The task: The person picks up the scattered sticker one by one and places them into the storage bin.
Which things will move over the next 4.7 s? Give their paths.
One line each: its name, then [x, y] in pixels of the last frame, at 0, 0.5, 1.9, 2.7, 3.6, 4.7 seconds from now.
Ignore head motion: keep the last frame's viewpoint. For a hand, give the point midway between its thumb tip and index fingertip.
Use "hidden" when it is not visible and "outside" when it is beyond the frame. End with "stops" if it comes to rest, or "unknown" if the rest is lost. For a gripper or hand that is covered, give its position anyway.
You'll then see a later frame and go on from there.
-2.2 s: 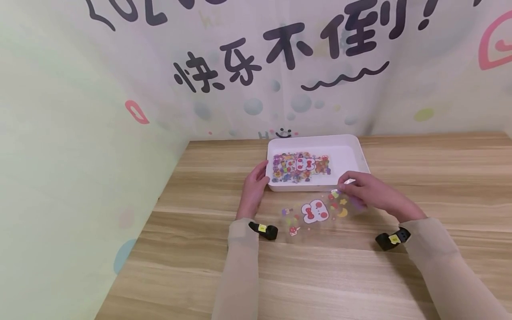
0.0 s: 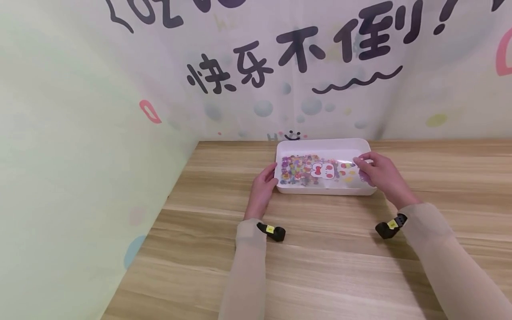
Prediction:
clear sticker sheet with white bunny: [329, 171] [324, 165] [318, 167] [314, 170] stops
right hand: [354, 161] [349, 157] [342, 157] [341, 156] [341, 161] [341, 165]

